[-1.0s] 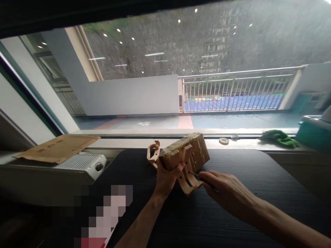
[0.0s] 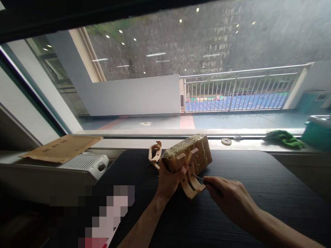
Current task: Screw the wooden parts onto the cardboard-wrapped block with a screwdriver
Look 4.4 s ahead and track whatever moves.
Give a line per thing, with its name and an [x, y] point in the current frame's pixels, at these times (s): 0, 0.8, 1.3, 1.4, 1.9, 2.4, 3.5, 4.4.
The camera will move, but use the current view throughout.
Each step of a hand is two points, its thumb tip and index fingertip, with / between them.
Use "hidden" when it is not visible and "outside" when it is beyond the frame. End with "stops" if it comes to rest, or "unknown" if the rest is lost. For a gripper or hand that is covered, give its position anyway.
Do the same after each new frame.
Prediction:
right hand: [210, 184]/[203, 182] [210, 177]/[206, 179] [214, 187]/[200, 180] [210, 184]/[200, 180] [215, 189]/[200, 182] [207, 183]/[199, 179] [208, 185]/[201, 183] [219, 186]/[205, 180]

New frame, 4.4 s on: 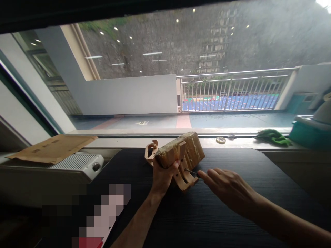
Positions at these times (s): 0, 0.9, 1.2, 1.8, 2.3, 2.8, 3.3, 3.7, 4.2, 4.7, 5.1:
cardboard-wrapped block with wooden hooks: [180, 156] [182, 156] [189, 159] [189, 159] [189, 159] [188, 159] [185, 159] [185, 158] stops
black-handled screwdriver: [199, 175] [203, 175] [217, 178] [208, 180] [206, 180] [202, 179] [203, 179] [199, 180] [205, 180] [205, 183] [205, 169]
left hand: [179, 160]/[165, 152] [180, 161]/[165, 152] [180, 162]/[171, 155] [178, 161]/[171, 156] [179, 162]/[171, 155] stops
right hand: [212, 182]/[199, 177] [204, 171]/[207, 182] [222, 174]/[216, 176] [215, 188]/[212, 180] [211, 185]/[206, 178] [212, 185]/[204, 185] [206, 180]/[204, 181] [212, 187]/[200, 187] [213, 185]/[203, 177] [209, 182]/[207, 190] [212, 178]/[203, 169]

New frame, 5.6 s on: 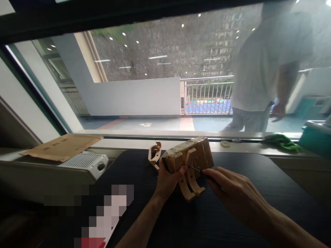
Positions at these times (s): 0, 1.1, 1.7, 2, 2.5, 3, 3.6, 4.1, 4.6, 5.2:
black-handled screwdriver: [205, 173] [204, 174] [210, 177] [204, 178] [208, 178] [209, 176] [209, 188] [207, 187] [204, 185] [208, 187]
right hand: [211, 181]/[203, 173] [216, 182]/[203, 174] [214, 184]/[207, 175] [220, 186]/[204, 178] [217, 186]/[205, 175] [212, 175]/[209, 186] [214, 195]/[207, 186] [213, 194]/[205, 186] [216, 190]/[203, 184] [222, 197]/[208, 187]

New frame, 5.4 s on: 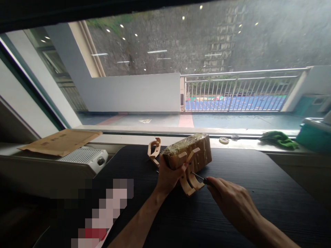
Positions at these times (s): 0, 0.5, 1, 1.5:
right hand: [212, 187]/[206, 183] [216, 192]/[203, 181] [209, 181]/[207, 183] [206, 183]/[202, 178]

